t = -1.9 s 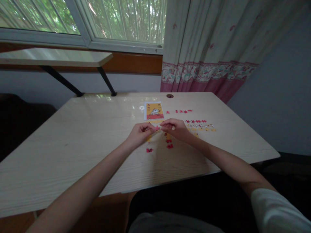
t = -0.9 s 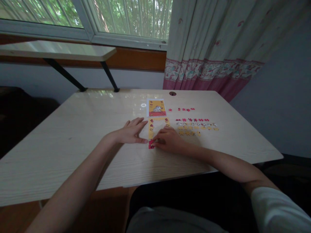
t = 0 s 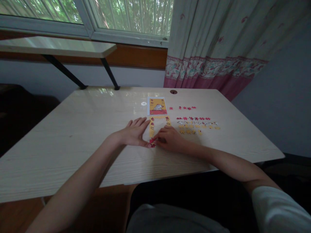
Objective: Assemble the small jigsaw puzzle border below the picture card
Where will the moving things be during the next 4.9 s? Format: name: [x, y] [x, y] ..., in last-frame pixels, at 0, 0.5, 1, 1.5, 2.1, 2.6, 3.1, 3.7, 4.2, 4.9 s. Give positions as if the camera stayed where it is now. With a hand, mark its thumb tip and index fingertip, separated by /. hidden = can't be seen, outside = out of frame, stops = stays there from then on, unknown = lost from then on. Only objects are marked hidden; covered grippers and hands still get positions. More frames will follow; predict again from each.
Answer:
red puzzle piece: [180, 107] [180, 107] [180, 107] [180, 107] [180, 107] [180, 107] [180, 107] [179, 107] [175, 108] [157, 127]
left hand: [152, 147]/[150, 121] [152, 147]/[149, 121] [152, 147]/[149, 120] [150, 145]/[149, 119] [150, 147]/[149, 119] [148, 140]/[147, 116] [148, 143]/[147, 117] [149, 143]/[148, 117] [151, 131]/[150, 117] [157, 129]/[155, 131]
right hand: [155, 142]/[154, 140] [157, 145]/[152, 146] [175, 131]/[175, 131] [175, 139]/[178, 137] [174, 141]/[178, 140] [182, 114]/[182, 115] [179, 109]/[180, 109] [180, 110]/[180, 109] [174, 111]/[173, 107] [157, 132]/[158, 127]

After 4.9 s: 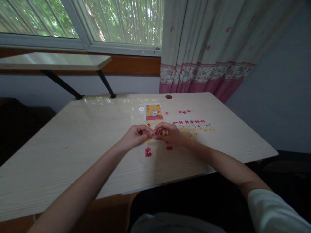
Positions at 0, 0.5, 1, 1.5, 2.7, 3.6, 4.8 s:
red puzzle piece: [153, 133] [153, 134] [150, 144] [149, 144] stops
left hand: [153, 134]/[151, 136] [151, 135]/[149, 137] [145, 140]/[147, 130] [147, 144]/[148, 129] [147, 141]/[147, 128] [149, 156]/[147, 151] [149, 155]/[146, 150]
right hand: [154, 137]/[154, 132] [155, 135]/[156, 136] [154, 142]/[155, 143] [153, 143]/[154, 144] [155, 146]/[155, 146] [152, 149]/[153, 149] [152, 149]/[152, 148]

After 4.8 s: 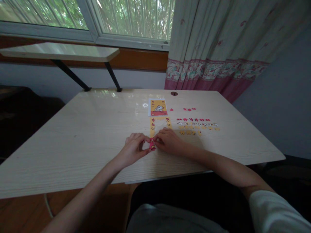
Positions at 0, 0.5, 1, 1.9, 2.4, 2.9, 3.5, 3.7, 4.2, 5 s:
red puzzle piece: [189, 109] [189, 109] [189, 109] [189, 109] [189, 109] [189, 109] [191, 110] [192, 112] [190, 112] [171, 124]
left hand: [151, 149]/[150, 144] [151, 147]/[150, 142] [152, 149]/[153, 140] [151, 144]/[151, 137] [149, 145]/[151, 138] [148, 125]/[147, 122] [150, 122]/[150, 118] [150, 123]/[150, 120] [149, 124]/[150, 120] [168, 130]/[168, 133]
right hand: [155, 143]/[155, 143] [155, 141]/[155, 141] [167, 131]/[166, 132] [172, 134]/[169, 127] [173, 134]/[170, 129] unknown

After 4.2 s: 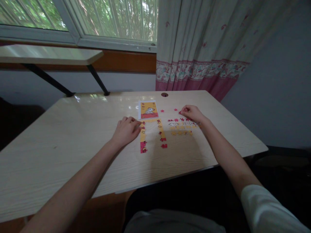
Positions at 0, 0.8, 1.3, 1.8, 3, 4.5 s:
red puzzle piece: [180, 113] [160, 126] [161, 127] [165, 137] [164, 141] [164, 143]
left hand: [140, 127]/[141, 124] [160, 133]/[159, 135] [161, 129]/[159, 131] [155, 134]/[158, 134] [151, 142]/[161, 145] [165, 163]/[166, 150]
right hand: [180, 113]/[182, 113] [160, 129]/[160, 128] [165, 130]/[164, 127] [168, 139]/[168, 136] [167, 145]/[167, 143] [167, 143]/[167, 142]

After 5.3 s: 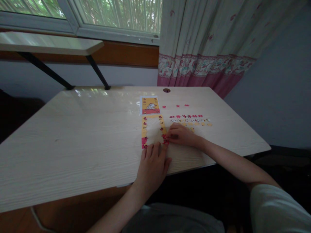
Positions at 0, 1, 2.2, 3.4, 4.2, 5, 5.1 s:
red puzzle piece: [178, 106] [178, 106] [178, 106] [178, 106] [176, 110] [154, 137] [151, 143]
left hand: [167, 157]/[167, 145] [146, 131]/[148, 122] [145, 139]/[147, 122] [143, 142]/[145, 119] stops
right hand: [166, 139]/[167, 139] [167, 140]/[165, 135] [166, 139]/[165, 135] [180, 107]/[178, 106] [177, 110]/[176, 110] [156, 137]/[156, 136] [153, 143]/[152, 142]

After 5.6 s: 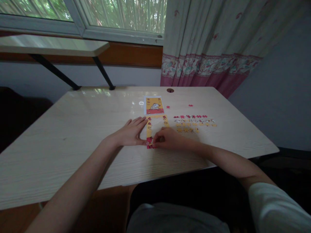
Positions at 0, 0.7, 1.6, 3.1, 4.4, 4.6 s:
red puzzle piece: [168, 107] [168, 107] [168, 108] [166, 143] stops
right hand: [154, 146]/[154, 146] [157, 141]/[157, 141] [169, 112]/[167, 112] [167, 143]/[165, 144] [175, 143]/[173, 145] [175, 143]/[173, 145]

